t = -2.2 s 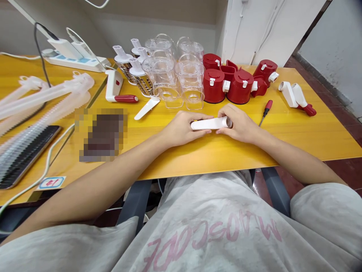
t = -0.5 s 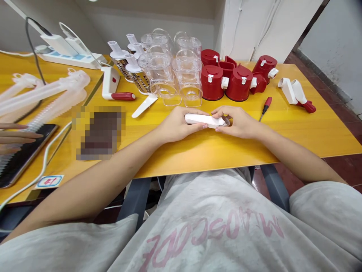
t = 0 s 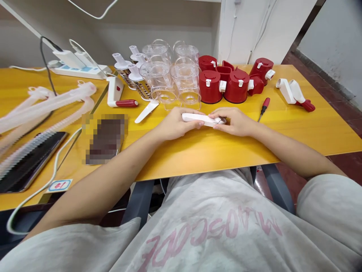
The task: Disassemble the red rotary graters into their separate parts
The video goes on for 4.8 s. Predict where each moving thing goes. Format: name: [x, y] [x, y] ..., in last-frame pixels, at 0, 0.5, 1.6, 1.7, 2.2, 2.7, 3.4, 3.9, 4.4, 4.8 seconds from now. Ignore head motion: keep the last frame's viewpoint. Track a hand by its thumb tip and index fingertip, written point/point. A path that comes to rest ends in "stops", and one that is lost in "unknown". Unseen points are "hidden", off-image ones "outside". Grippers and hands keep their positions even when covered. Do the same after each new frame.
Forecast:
white crank handle with red grip: [203, 120] [203, 124] [206, 126] [206, 126] [208, 126] [209, 126] [208, 124] [204, 124] stops
flat white crank cover: [197, 117] [197, 121] [201, 124] [201, 124] [203, 125] [204, 125] [203, 123] [199, 121] stops
left hand: [205, 125]/[205, 120] [206, 130]/[208, 123] [208, 133]/[208, 123] [208, 133]/[209, 123] [209, 133]/[211, 123] [209, 134]/[212, 123] [210, 131]/[211, 120] [207, 129]/[209, 122] stops
right hand: [213, 128]/[208, 120] [218, 128]/[207, 122] [216, 133]/[218, 123] [217, 133]/[221, 122] [217, 133]/[219, 121] [216, 131]/[220, 120] [216, 130]/[215, 119] [219, 126]/[212, 120] [219, 126]/[211, 123] [219, 125]/[211, 124]

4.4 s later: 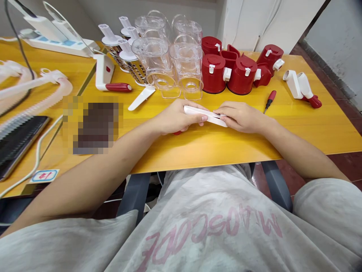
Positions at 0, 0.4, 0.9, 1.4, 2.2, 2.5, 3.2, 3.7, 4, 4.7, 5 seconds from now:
flat white crank cover: [200, 112] [200, 111] [201, 113] [203, 114] [207, 117] [207, 117] [206, 114] [207, 114] [206, 113] stops
right hand: [222, 119]/[212, 115] [222, 118]/[213, 116] [220, 120]/[212, 117] [218, 119]/[214, 113] [217, 124]/[222, 113] [217, 125]/[223, 113] [221, 121]/[215, 114] [218, 123]/[219, 112] [221, 119]/[217, 113] [219, 121]/[217, 110] [220, 117]/[215, 111]

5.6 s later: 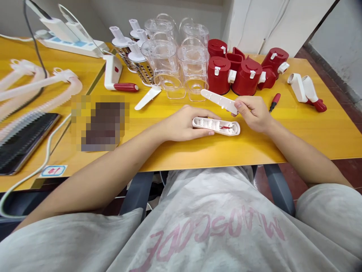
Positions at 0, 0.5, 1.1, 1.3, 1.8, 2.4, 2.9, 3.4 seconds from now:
white crank handle with red grip: [216, 126] [218, 150] [218, 124] [217, 122] [217, 120] [215, 119] [196, 115] [161, 102]
flat white crank cover: [219, 100] [210, 118] hidden hidden hidden [133, 93] [143, 87] [143, 87]
left hand: [215, 134]/[220, 123] [213, 159]/[223, 150] [218, 132]/[220, 123] [218, 116]/[216, 121] [192, 113]/[185, 118] [173, 102]/[167, 111] [192, 118]/[188, 115] [169, 107]/[160, 104]
right hand: [235, 103]/[233, 114] [217, 118]/[215, 116] [228, 124]/[215, 117] [224, 134]/[214, 115] [227, 128]/[218, 118] [225, 128]/[216, 116] [219, 119]/[212, 108] [230, 103]/[224, 96]

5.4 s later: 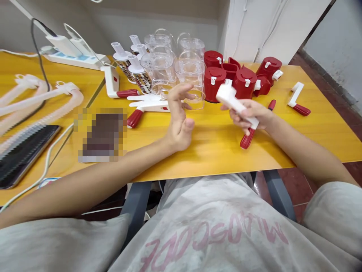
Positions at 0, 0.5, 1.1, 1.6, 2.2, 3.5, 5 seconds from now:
white crank handle with red grip: [239, 108] [225, 128] [219, 121] [218, 121] [218, 125] [221, 123] [221, 124]
left hand: [191, 123]/[190, 85] [219, 127]/[216, 118] [214, 133]/[215, 116] [208, 135]/[213, 116] [208, 137]/[217, 124] [209, 135]/[218, 122] [213, 135]/[220, 122]
right hand: [245, 108]/[226, 109] [221, 122]/[220, 128] [238, 109]/[229, 112] [231, 121]/[223, 114] [229, 129]/[222, 119] [213, 133]/[219, 136] [215, 134]/[222, 137]

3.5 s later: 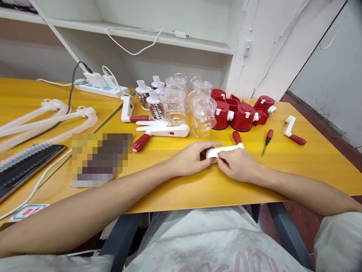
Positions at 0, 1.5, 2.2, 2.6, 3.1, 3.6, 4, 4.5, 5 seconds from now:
left hand: [213, 161]/[222, 148] [217, 161]/[224, 148] [214, 155]/[221, 147] [212, 148]/[217, 145] [209, 159]/[218, 150] [207, 161]/[220, 151] [205, 160]/[220, 152] [214, 160]/[213, 149] [210, 157]/[206, 148]
right hand: [217, 159]/[222, 163] [218, 160]/[225, 164] [226, 157]/[221, 146] [227, 152]/[226, 138] [222, 156]/[223, 143] [221, 160]/[221, 147] [220, 159]/[221, 145] [222, 159]/[223, 143] [221, 159]/[220, 146]

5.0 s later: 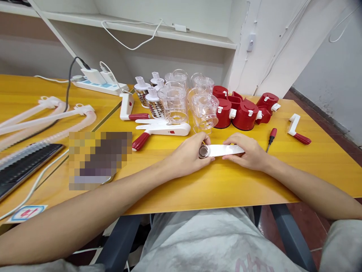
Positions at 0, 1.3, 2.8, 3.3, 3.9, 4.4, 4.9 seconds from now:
left hand: [212, 157]/[208, 147] [212, 156]/[209, 146] [215, 153]/[216, 144] [214, 153]/[214, 145] [212, 154]/[211, 145] [213, 152]/[211, 145] [217, 159]/[217, 143]

